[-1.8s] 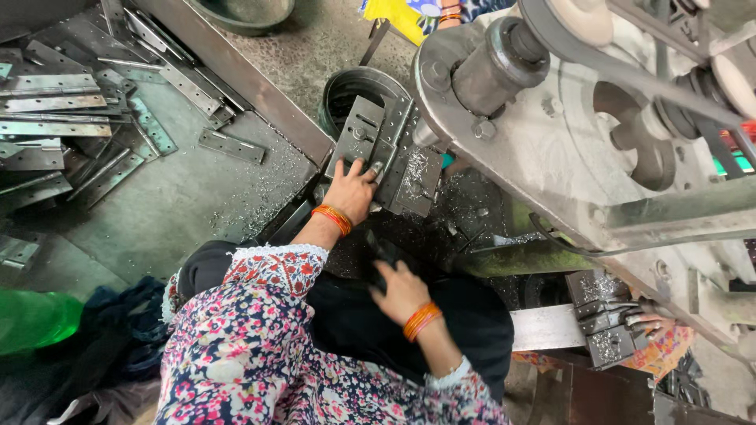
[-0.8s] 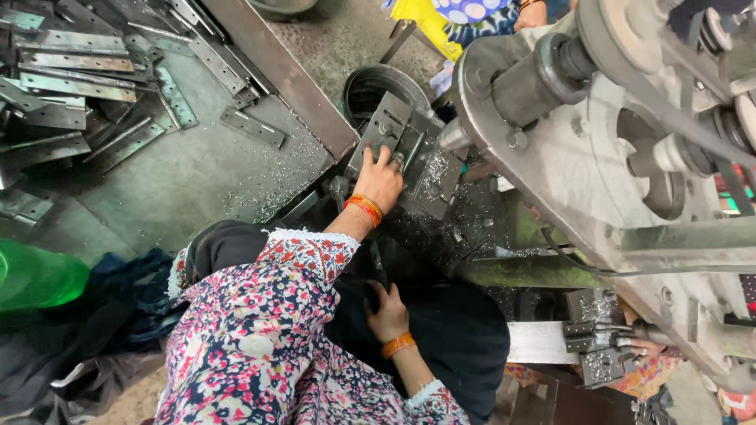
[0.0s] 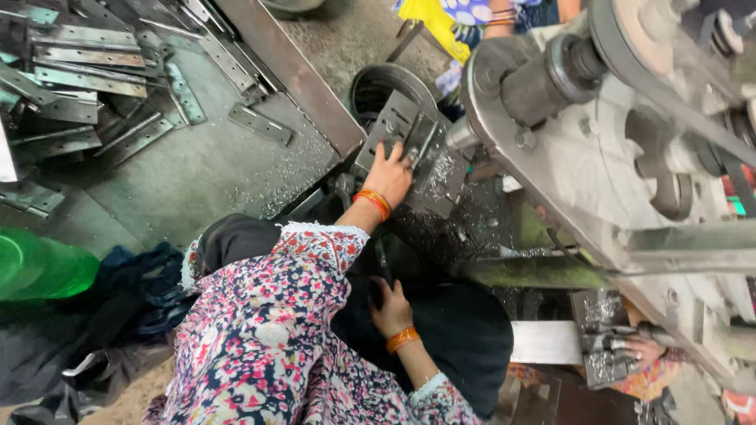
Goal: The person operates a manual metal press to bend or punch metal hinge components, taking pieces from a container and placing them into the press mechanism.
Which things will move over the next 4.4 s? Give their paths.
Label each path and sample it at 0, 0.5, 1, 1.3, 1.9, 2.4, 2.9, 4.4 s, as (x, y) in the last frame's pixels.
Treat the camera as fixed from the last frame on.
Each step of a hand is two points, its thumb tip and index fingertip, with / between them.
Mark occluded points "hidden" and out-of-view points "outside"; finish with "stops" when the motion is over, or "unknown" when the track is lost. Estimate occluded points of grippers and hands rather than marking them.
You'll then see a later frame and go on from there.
press lever with black grip: (383, 267) (388, 253) (388, 260) (382, 275) (387, 252) (388, 249) stops
steel hinge with holes: (416, 139) (420, 134) (416, 139) (421, 131) (408, 152) (397, 173) (424, 192) (406, 153)
left hand: (405, 177)/(404, 168) (406, 168)/(405, 159) (403, 172)/(401, 163) (406, 167)/(406, 158) (394, 190)/(388, 187) (385, 203)/(387, 189) (395, 178)/(400, 166) (397, 194)/(391, 185)
right hand: (369, 301)/(373, 279) (382, 292)/(389, 268) (379, 295)/(386, 271) (369, 307)/(377, 282) (379, 288)/(387, 264) (380, 281)/(393, 240) (429, 226)/(452, 206) (383, 285)/(389, 263)

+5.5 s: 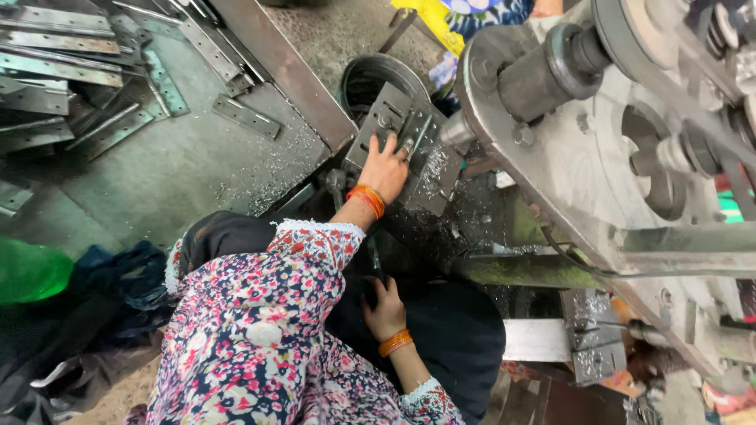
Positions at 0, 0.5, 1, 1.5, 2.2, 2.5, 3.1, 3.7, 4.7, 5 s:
press lever with black grip: (377, 266) (382, 248) (384, 247) (383, 230) (386, 233) (390, 236) (397, 239) (392, 243) (391, 240) (383, 256)
steel hinge with holes: (410, 136) (413, 125) (390, 110) hidden hidden hidden hidden hidden hidden hidden
steel hinge with holes: (248, 117) (248, 117) (248, 117) (254, 123) (236, 176) (220, 171) (417, 152) (423, 137) (424, 129) (422, 126)
left hand: (400, 172)/(397, 165) (401, 165)/(399, 155) (387, 146)/(391, 124) (252, 125)/(257, 113) (225, 174)/(221, 158) (210, 169)/(204, 141) (388, 166)/(395, 144) (391, 198)/(388, 187) (394, 190)/(393, 179) (397, 189)/(393, 178)
right hand: (363, 296)/(368, 274) (378, 287)/(386, 261) (380, 284)/(387, 261) (388, 264)/(392, 245) (384, 269)/(390, 249) (387, 272)/(392, 254) (392, 271)/(398, 253) (384, 283)/(390, 255) (389, 276)/(390, 254) (375, 293)/(380, 271)

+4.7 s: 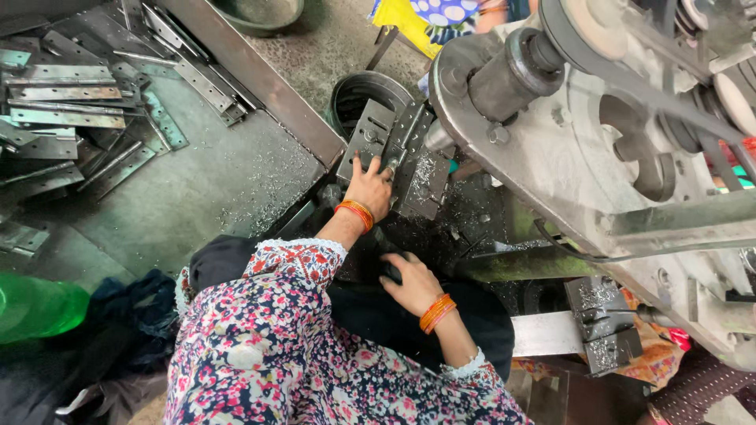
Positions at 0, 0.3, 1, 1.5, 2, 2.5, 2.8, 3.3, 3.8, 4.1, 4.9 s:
press lever with black grip: (384, 246) (378, 262) (378, 268) (383, 255) (381, 262) (380, 264) (387, 248) (382, 259) (371, 273) (381, 253) (377, 256)
left hand: (384, 197)/(382, 187) (387, 196)/(382, 186) (388, 191)/(385, 183) (388, 192)/(385, 183) (387, 198)/(386, 184) (385, 201)/(381, 192) (388, 187)/(385, 180) (389, 180)/(387, 172) (389, 181)/(388, 176) (389, 183)/(388, 176) (385, 172)/(384, 164)
right hand: (384, 280)/(385, 259) (373, 299)/(376, 277) (373, 302)/(375, 281) (388, 292)/(388, 270) (380, 299)/(380, 279) (374, 301)/(375, 279) (387, 281)/(390, 259) (377, 298)/(383, 271) (362, 309)/(366, 286) (380, 290)/(385, 266) (373, 296)/(376, 272)

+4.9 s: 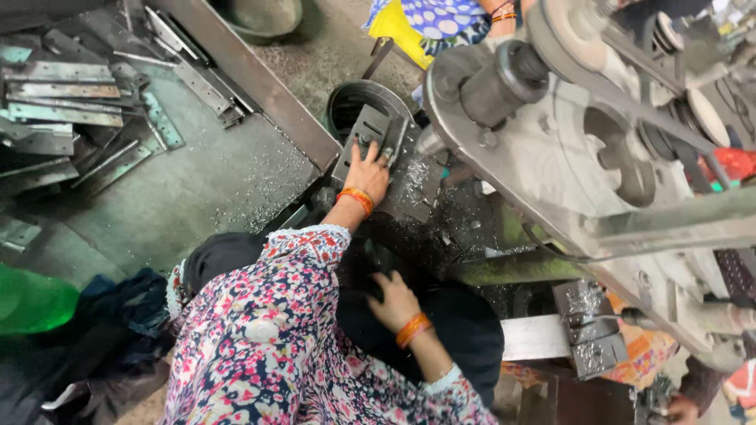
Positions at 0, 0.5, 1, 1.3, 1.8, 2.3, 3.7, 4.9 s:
press lever with black grip: (374, 260) (381, 260) (391, 269) (390, 265) (390, 265) (382, 255) (373, 257) (368, 280)
steel hinge with holes: (393, 139) (372, 194) (394, 212) (396, 210) (383, 194) (379, 183) (386, 162) (398, 142)
left hand: (383, 177)/(381, 169) (364, 218)/(369, 204) (376, 219)/(385, 202) (363, 194)/(365, 182) (360, 178)/(369, 153) (366, 211)/(371, 203) (375, 192)/(374, 186) (385, 184)/(383, 171)
right hand: (370, 300)/(373, 276) (369, 298)/(375, 271) (375, 288)/(391, 259) (402, 237)/(420, 218) (398, 233)/(400, 216) (380, 280)/(388, 251) (368, 297)/(371, 272) (362, 321)/(362, 296)

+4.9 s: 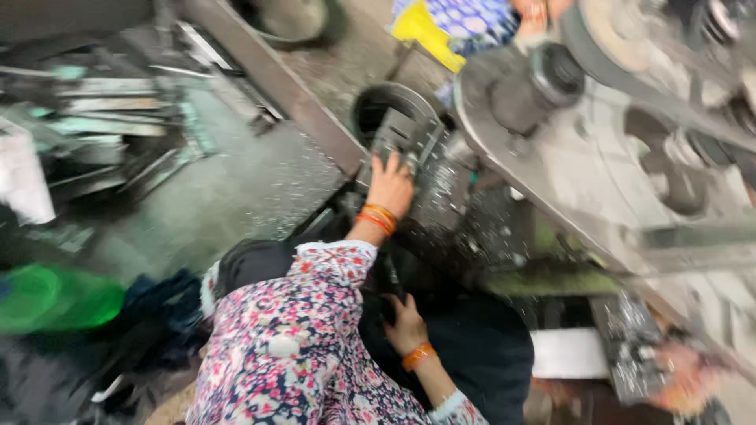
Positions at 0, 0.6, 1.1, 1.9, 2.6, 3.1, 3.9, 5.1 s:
press lever with black grip: (391, 281) (390, 254) (395, 251) (400, 262) (405, 263) (399, 260) (398, 261) (398, 269)
steel hinge with holes: (157, 177) (157, 177) (178, 165) (221, 248) (237, 243) (371, 171) (430, 160) (425, 157)
left hand: (409, 186)/(407, 173) (246, 170)/(238, 165) (196, 189)/(182, 173) (241, 246)/(231, 207) (232, 245)/(220, 211) (349, 174)/(354, 144) (390, 219)/(388, 201) (399, 216)/(395, 207)
right hand: (385, 322)/(385, 297) (399, 284)/(403, 267) (401, 282)/(406, 265) (404, 293)/(408, 275) (403, 297)/(408, 279) (397, 295)/(402, 276) (394, 295)/(400, 275) (393, 311)/(398, 289)

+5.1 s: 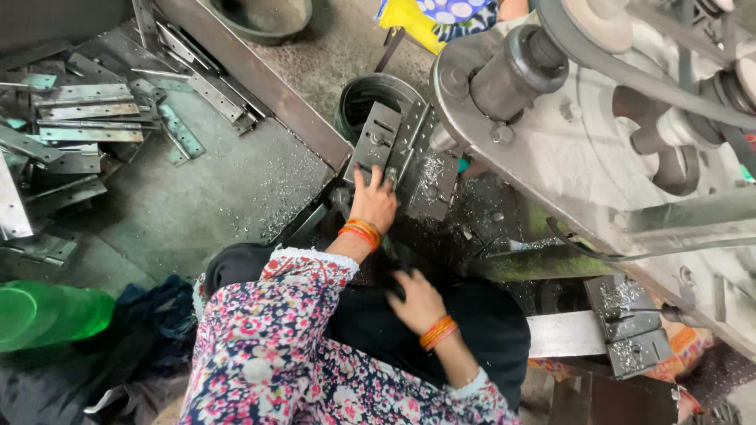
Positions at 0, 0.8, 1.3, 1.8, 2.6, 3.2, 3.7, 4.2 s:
press lever with black grip: (393, 256) (389, 256) (389, 268) (385, 277) (393, 256) stops
steel hinge with holes: (409, 142) (397, 151) (403, 150) (408, 136) (386, 191) (421, 196) (389, 193) (393, 180)
left hand: (391, 204)/(386, 195) (394, 187)/(391, 182) (394, 190)/(393, 179) (396, 169)/(393, 158) (377, 225)/(379, 212) (395, 185)/(391, 173) (381, 187)/(381, 164) (383, 219)/(385, 198)
right hand: (390, 297)/(394, 275) (391, 293)/(395, 275) (385, 305)/(389, 282) (375, 308)/(377, 290) (391, 294)/(394, 274) (436, 222)/(453, 204) (409, 232)/(409, 217) (399, 278)/(404, 247)

